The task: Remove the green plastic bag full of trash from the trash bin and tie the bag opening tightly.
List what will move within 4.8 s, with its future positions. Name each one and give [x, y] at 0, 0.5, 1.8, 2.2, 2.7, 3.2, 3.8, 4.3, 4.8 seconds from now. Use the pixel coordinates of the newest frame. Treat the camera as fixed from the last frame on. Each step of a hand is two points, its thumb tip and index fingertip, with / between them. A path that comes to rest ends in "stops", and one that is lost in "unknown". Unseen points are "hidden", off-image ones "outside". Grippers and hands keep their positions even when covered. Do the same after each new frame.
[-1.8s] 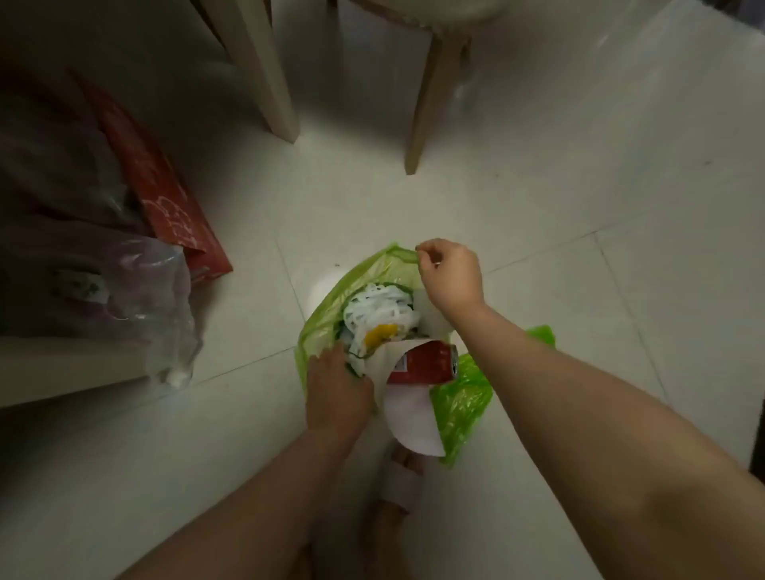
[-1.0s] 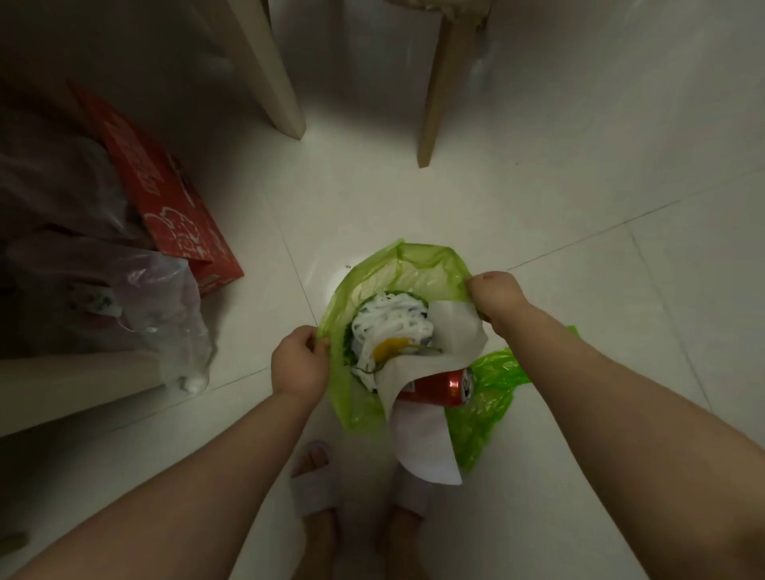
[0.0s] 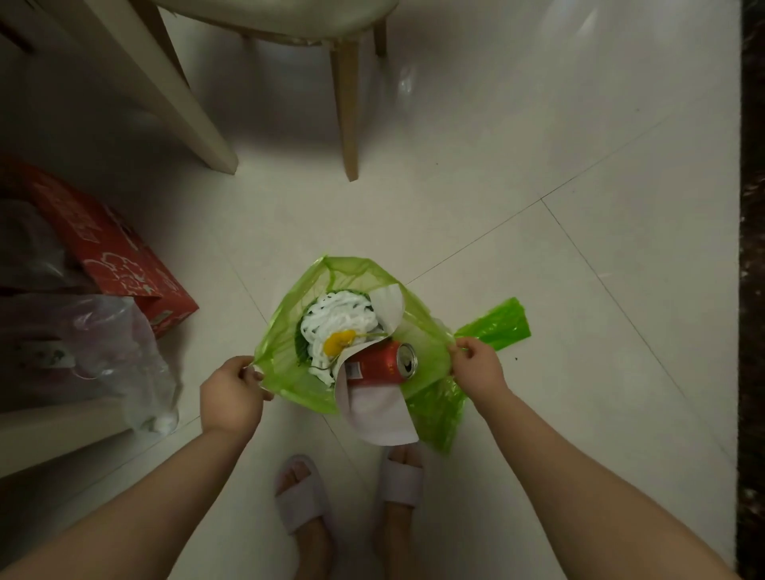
green plastic bag full of trash: [354, 341] [354, 343] [364, 367] [368, 368] [360, 379] [354, 379] [343, 389] [346, 387] [336, 382]
left hand: [245, 367]/[255, 363] [279, 362]/[282, 371] [272, 354]/[278, 366] [203, 371]/[207, 375] [264, 377]/[264, 398] [278, 351]/[280, 379] [258, 357]/[269, 378] [242, 357]/[262, 377] [208, 344]/[222, 360]
right hand: [451, 346]/[446, 351] [424, 315]/[418, 318] [438, 321]/[429, 314] [456, 344]/[467, 364] [466, 349]/[465, 364] [437, 330]/[426, 358] [438, 343]/[418, 371] [442, 336]/[426, 366] [459, 303]/[476, 350]

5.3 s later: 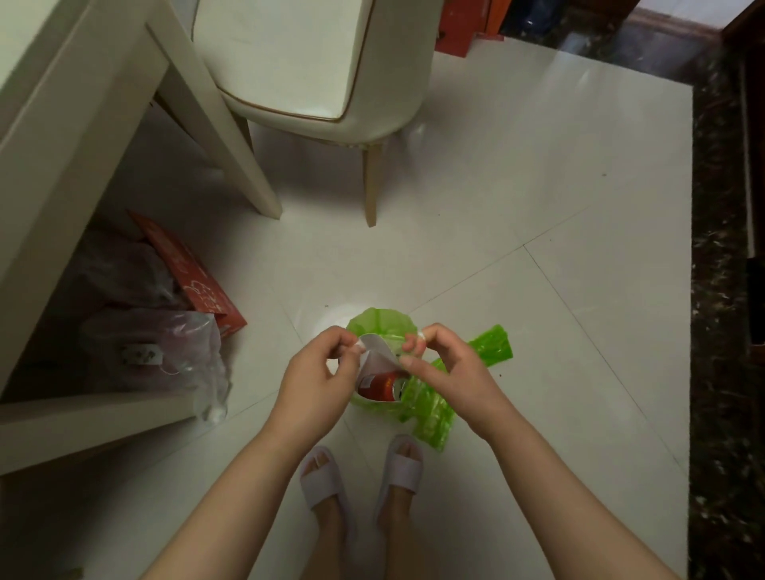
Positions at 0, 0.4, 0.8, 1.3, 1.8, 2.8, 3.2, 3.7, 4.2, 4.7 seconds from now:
green plastic bag full of trash: [382, 359] [411, 322] [389, 378] [376, 378] [379, 379] [384, 384] [397, 378] [399, 380] [398, 387] [393, 395]
left hand: [360, 341]/[363, 353] [395, 339]/[428, 338] [375, 355]/[392, 336] [364, 339]/[369, 336] [366, 389]/[377, 379] [374, 326]/[380, 333] [384, 361]/[384, 368] [403, 377]/[385, 386] [360, 372]/[340, 380] [358, 382]/[338, 398]
right hand: [398, 358]/[412, 357] [369, 344]/[353, 336] [389, 313]/[369, 362] [406, 309]/[371, 328] [374, 317]/[362, 347] [402, 372]/[377, 375] [427, 360]/[411, 399] [446, 351]/[453, 390] [463, 365]/[461, 397] [463, 374]/[455, 403]

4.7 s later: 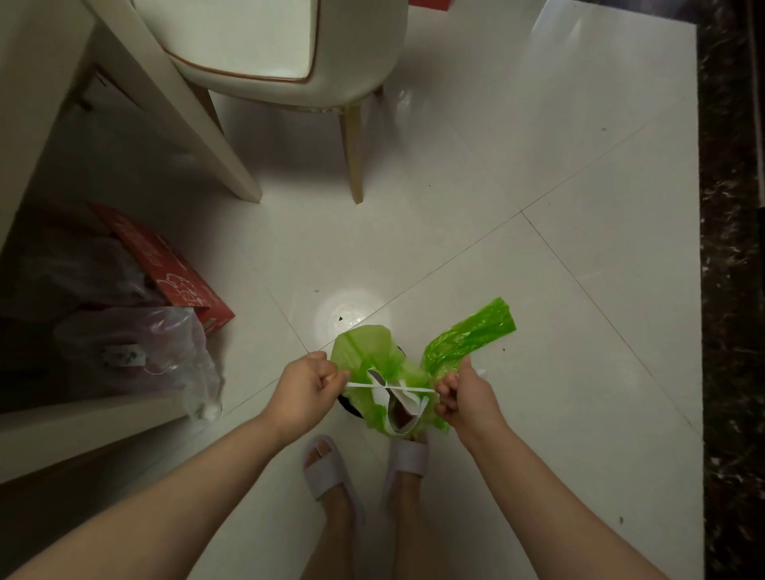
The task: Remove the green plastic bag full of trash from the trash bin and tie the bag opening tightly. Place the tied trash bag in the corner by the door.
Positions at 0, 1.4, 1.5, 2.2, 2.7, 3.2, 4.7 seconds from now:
green plastic bag full of trash: [385, 381] [361, 366] [363, 365] [355, 345] [329, 354] [334, 346] [384, 253]
left hand: [346, 370]/[322, 390] [339, 355]/[337, 360] [342, 350]/[342, 358] [360, 379]/[394, 366] [332, 379]/[319, 369] [352, 381]/[353, 386] [359, 313]/[359, 303]
right hand: [462, 353]/[454, 385] [375, 341]/[379, 342] [382, 339]/[382, 339] [357, 341]/[355, 341] [363, 325]/[347, 331] [356, 311]/[339, 317] [409, 131]/[383, 131]

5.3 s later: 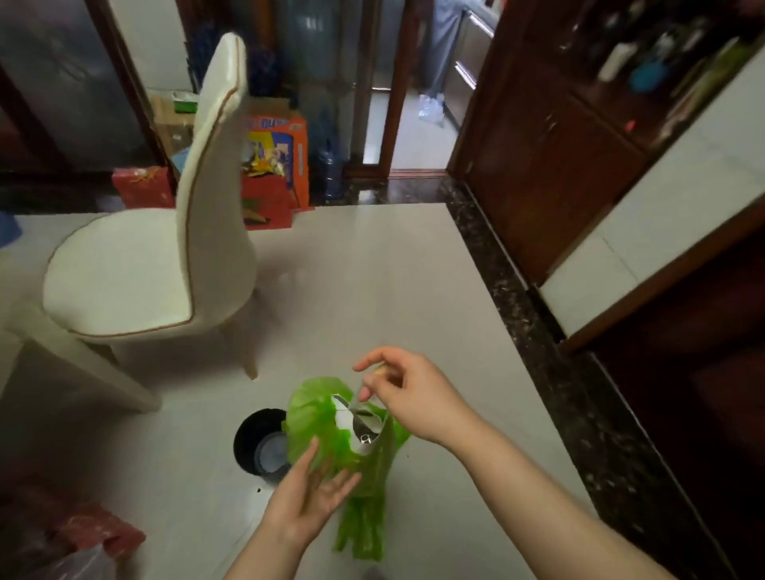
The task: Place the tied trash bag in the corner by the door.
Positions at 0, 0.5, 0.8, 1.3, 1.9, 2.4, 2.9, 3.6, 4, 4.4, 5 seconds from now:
green plastic bag full of trash: [341, 431] [512, 448] [575, 406] [586, 339] [550, 318] [544, 336] [545, 335] [538, 340] [539, 340] stops
left hand: [325, 440]/[339, 438] [561, 429]/[554, 400] [644, 329]/[654, 327] [645, 283]/[655, 275] [597, 286]/[594, 292] [580, 294]/[558, 312] [568, 301]/[572, 301] [571, 298]/[561, 303] [577, 303]/[566, 303] [577, 300]/[566, 300] [580, 297]/[573, 301]
right hand: [368, 375]/[350, 372] [620, 362]/[598, 349] [687, 333]/[675, 323] [663, 277]/[662, 273] [612, 286]/[617, 278] [600, 285]/[604, 282] [593, 299]/[583, 297] [586, 309]/[585, 303] [589, 313]/[587, 310] [593, 313]/[590, 310] [597, 315]/[597, 309]

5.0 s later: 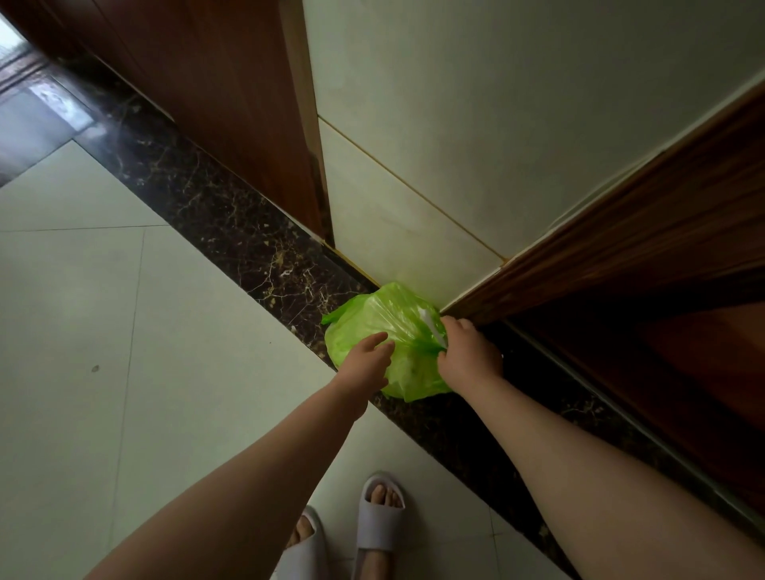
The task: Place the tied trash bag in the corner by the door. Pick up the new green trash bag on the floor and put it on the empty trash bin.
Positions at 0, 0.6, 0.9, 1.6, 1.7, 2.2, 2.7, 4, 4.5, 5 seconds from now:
left hand: [392, 342]/[387, 334] [363, 360]/[364, 345] [189, 578]/[231, 524] unknown
right hand: [447, 350]/[443, 320] [464, 387]/[451, 352] [443, 492]/[432, 445] unknown

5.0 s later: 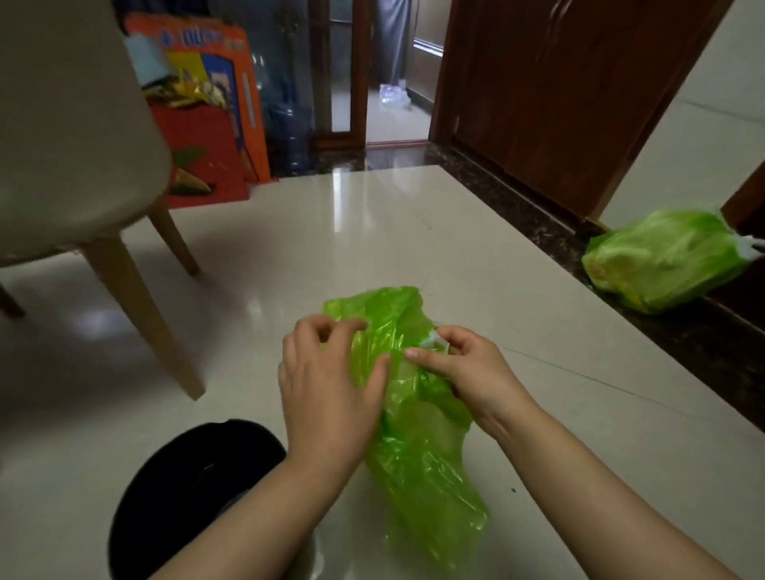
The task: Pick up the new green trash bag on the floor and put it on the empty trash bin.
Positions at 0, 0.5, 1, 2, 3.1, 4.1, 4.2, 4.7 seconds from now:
new empty green trash bag: [409, 401] [313, 345] [268, 358] [222, 338] [193, 384] [197, 384] [195, 392] [185, 440]
left hand: [388, 348]/[365, 319] [312, 286]/[316, 296] [238, 231]/[239, 257] [15, 311]/[22, 311] [162, 373]/[78, 346] [79, 404]/[50, 376] [79, 414]/[50, 387] [78, 472]/[70, 424]
right hand: [399, 356]/[412, 340] [298, 311]/[321, 309] [246, 263]/[281, 250] [356, 300]/[338, 299] [210, 358]/[234, 329] [298, 361]/[275, 302] [290, 384]/[285, 294] [230, 505]/[140, 454]

